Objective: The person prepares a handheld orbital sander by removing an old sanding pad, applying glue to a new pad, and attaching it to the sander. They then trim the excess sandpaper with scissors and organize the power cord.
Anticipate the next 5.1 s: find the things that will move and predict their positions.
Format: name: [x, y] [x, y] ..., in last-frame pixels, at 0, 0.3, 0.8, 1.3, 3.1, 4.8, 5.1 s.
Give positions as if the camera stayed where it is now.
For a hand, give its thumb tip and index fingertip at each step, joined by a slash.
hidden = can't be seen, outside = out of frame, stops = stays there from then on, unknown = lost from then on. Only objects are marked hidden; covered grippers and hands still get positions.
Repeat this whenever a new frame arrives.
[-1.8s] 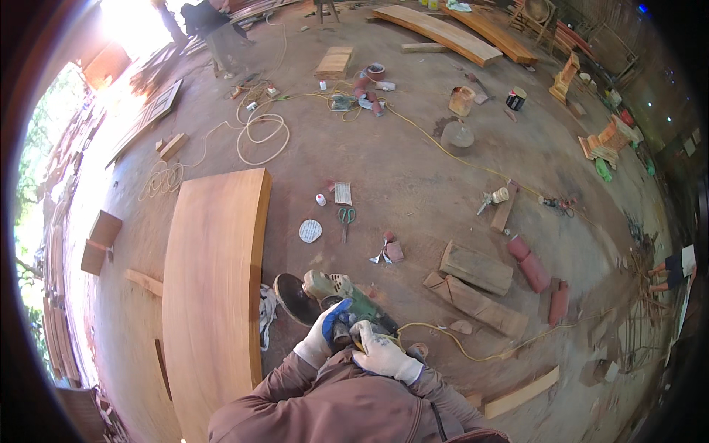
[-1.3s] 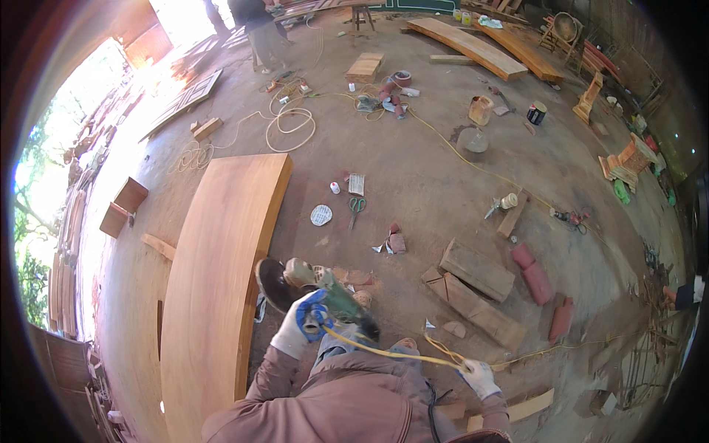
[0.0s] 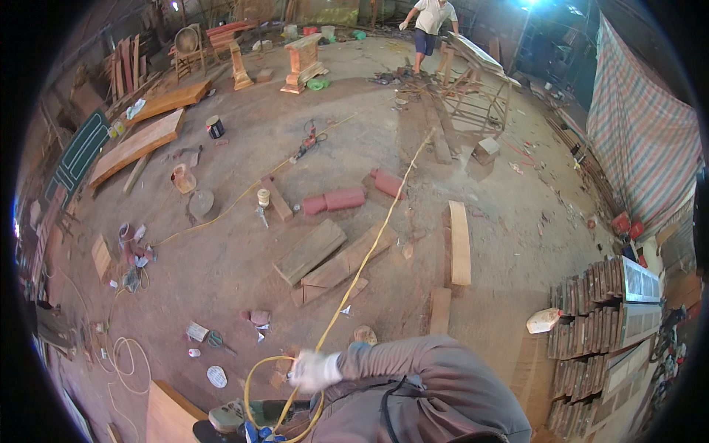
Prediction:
green handheld sander with black disc: [235, 421] [235, 431] [245, 442] [251, 401] [271, 353] [246, 350] [275, 315]
yellow power cord: [290, 396] [294, 404] [296, 391] [296, 398] [317, 350] [345, 300] [406, 230]
left hand: [255, 408]/[260, 400] [252, 413]/[257, 405] [251, 421]/[257, 414] [279, 409]/[287, 403] [303, 385]/[315, 376] [268, 357]/[272, 350] [284, 335]/[288, 328]
right hand: [304, 386]/[307, 378] [366, 267]/[376, 264] [300, 354]/[304, 347] [300, 407]/[300, 404] [330, 391]/[316, 383] [550, 137]/[534, 133] [605, 136]/[596, 117]

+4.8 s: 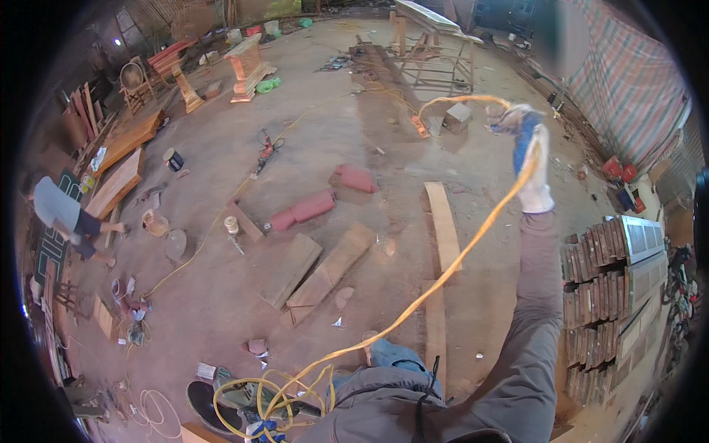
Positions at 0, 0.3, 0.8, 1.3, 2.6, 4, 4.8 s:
green handheld sander with black disc: [235, 405] [250, 370] [271, 272] [321, 167] [348, 164] [447, 185] [369, 417]
yellow power cord: [277, 399] [307, 345] [339, 217] [342, 153] [365, 113] [432, 170] [315, 382]
orange power strip: [420, 126] [413, 136] [392, 155] stops
left hand: [255, 409]/[258, 400] [262, 388]/[265, 378] [280, 298]/[284, 298] [333, 184]/[342, 182] [355, 167]/[356, 168] [447, 166]/[438, 162] [386, 411]/[379, 399]
right hand: [528, 120]/[503, 115] [609, 116]/[593, 86] [519, 93]/[513, 89] [355, 149]/[358, 151] [413, 60]/[412, 68] [439, 139]/[432, 141] [223, 195]/[217, 198]

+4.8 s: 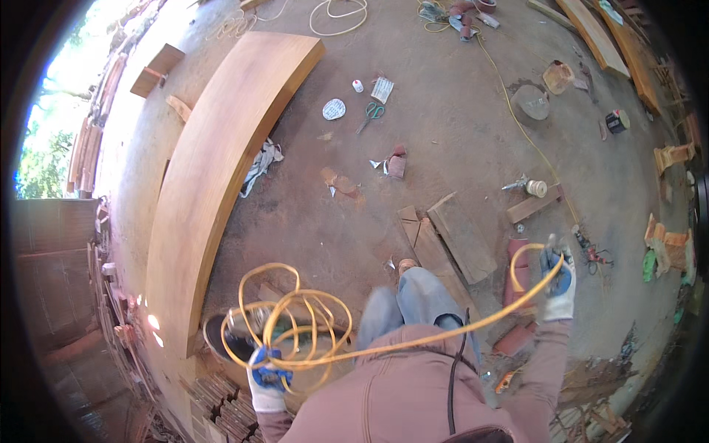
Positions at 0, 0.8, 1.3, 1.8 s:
green handheld sander with black disc: [255, 330] [226, 71] outside outside
yellow power cord: [295, 327] [252, 71] outside outside
left hand: [256, 348]/[267, 350] [233, 78]/[238, 80] outside outside
right hand: [562, 256]/[563, 241] [630, 86]/[624, 85] outside outside

